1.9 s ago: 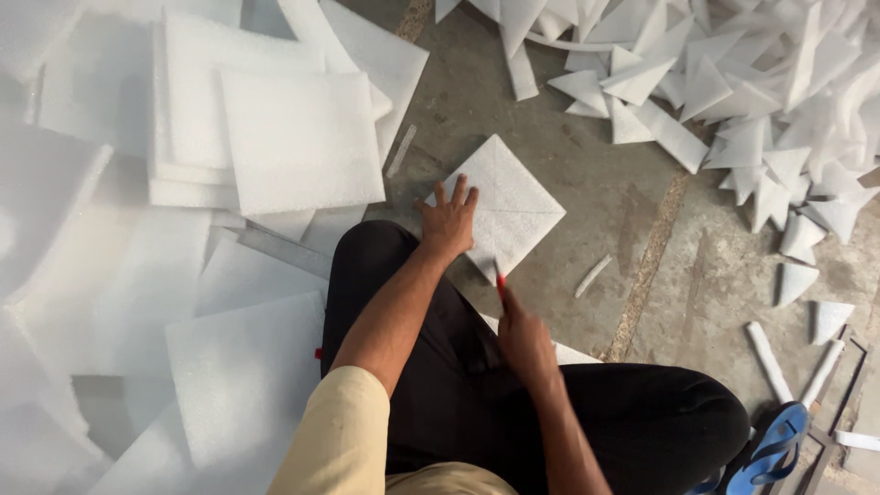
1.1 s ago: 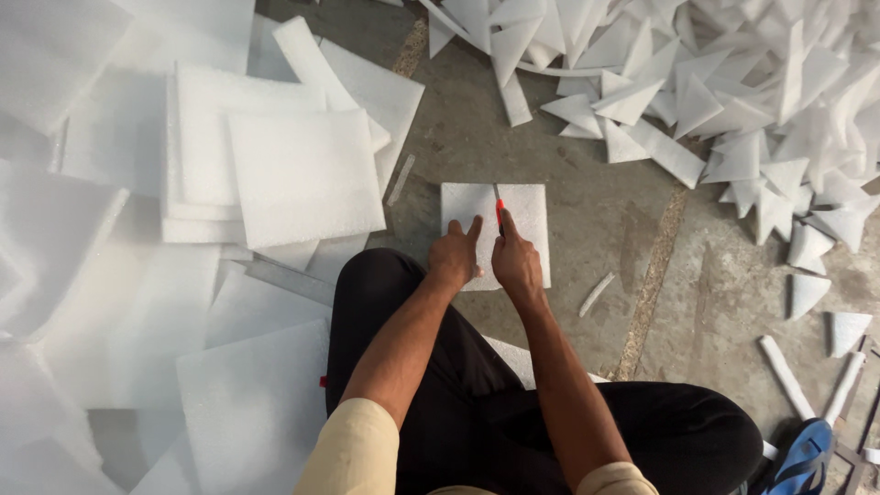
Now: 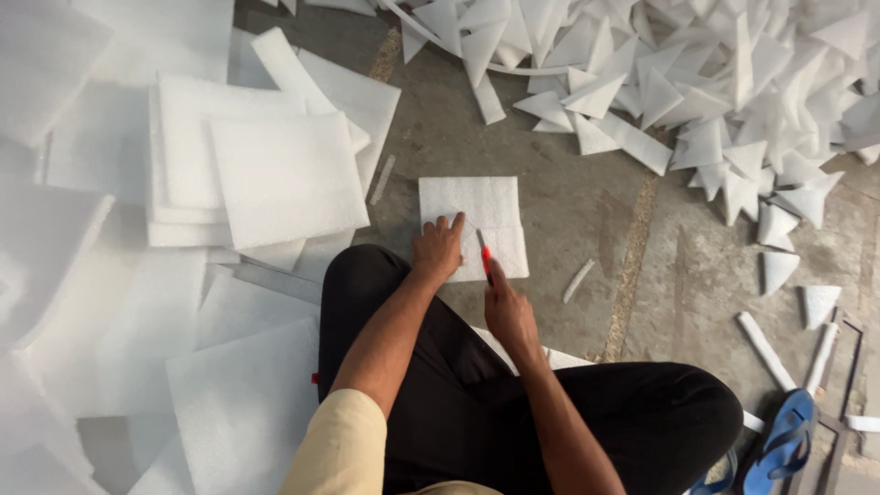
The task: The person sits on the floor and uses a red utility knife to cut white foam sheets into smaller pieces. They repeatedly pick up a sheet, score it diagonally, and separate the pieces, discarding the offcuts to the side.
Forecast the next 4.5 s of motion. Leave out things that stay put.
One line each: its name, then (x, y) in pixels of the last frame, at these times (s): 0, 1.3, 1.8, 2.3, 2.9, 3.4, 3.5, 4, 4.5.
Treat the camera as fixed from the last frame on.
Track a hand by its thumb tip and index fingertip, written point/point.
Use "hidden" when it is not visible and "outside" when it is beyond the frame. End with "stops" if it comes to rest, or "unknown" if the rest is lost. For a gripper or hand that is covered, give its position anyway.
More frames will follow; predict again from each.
red utility knife: (487, 261) hidden hidden hidden (514, 317) (528, 297) (528, 291) (543, 290) (535, 297)
white foam square: (472, 228) hidden hidden (482, 268) (490, 317) (507, 312) (507, 303) (502, 307) (500, 327)
left hand: (462, 261)/(459, 215) (466, 263)/(460, 239) unknown

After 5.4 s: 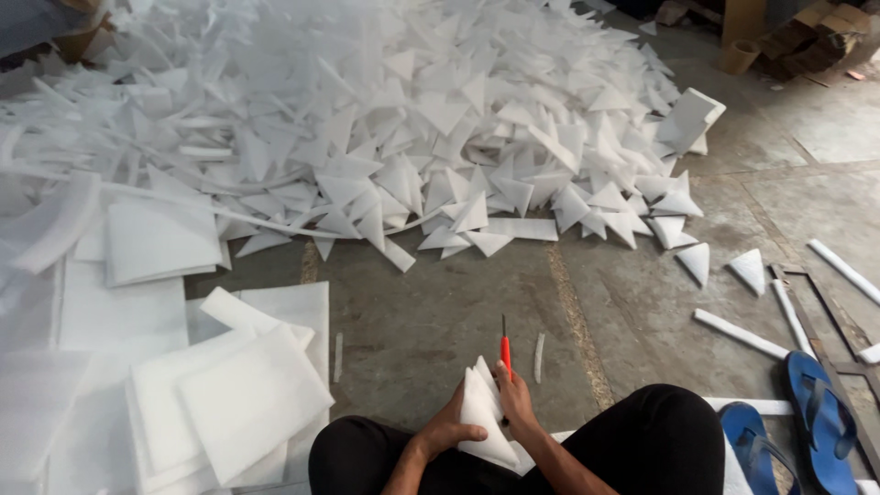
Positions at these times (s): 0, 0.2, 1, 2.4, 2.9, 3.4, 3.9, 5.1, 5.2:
red utility knife: (506, 355) (495, 361) (536, 344) (511, 337) (538, 346) (539, 343) (562, 342) (487, 417) (499, 423)
white foam square: (484, 417) (483, 419) (481, 436) hidden hidden hidden hidden hidden hidden
white foam square: (254, 400) (254, 400) (254, 400) (315, 319) (452, 376) (464, 386) (440, 370) (398, 355) (402, 352)
left hand: (484, 438)/(476, 371) (486, 446)/(474, 371) (479, 455)/(491, 378) (293, 344)/(280, 339) (433, 368)/(443, 352) (436, 371)/(442, 357) (386, 374)/(386, 355) (357, 384)/(356, 371) (359, 382)/(357, 369)
right hand: (498, 364)/(489, 372) (492, 369)/(488, 378) (524, 350)/(514, 357) (498, 357)/(498, 344) (521, 356)/(525, 342) (513, 353)/(509, 355) (543, 345)/(553, 335) (486, 424)/(484, 410) (498, 422)/(495, 415)

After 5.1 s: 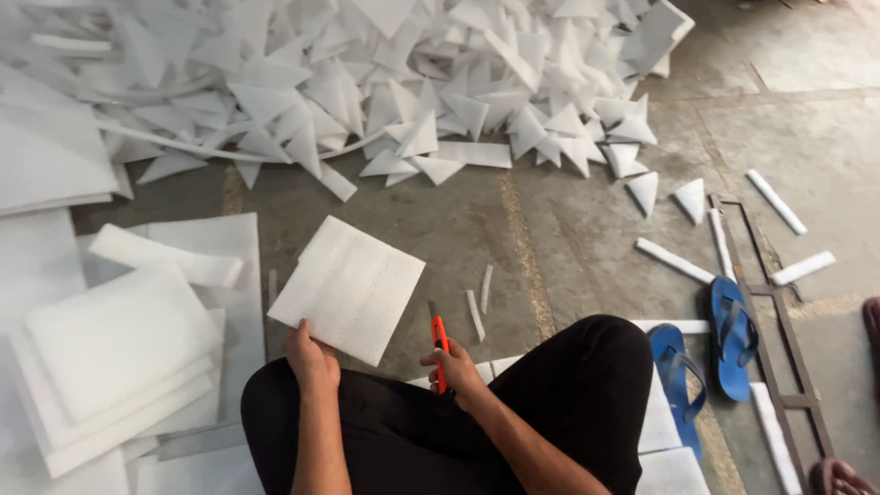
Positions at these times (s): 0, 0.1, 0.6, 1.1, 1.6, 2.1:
red utility knife: (440, 346) (451, 352) (487, 317) (421, 306) (363, 245) (366, 253)
white foam square: (348, 289) (352, 286) (380, 298) (386, 282) stops
left hand: (303, 320)/(303, 306) (305, 318)/(303, 304) (339, 313)/(298, 318) (384, 325)/(359, 277) stops
right hand: (439, 354)/(437, 340) (450, 351)/(447, 344) (474, 324)/(479, 310) (426, 334)/(429, 295) (376, 273)/(365, 238) (378, 269)/(367, 247)

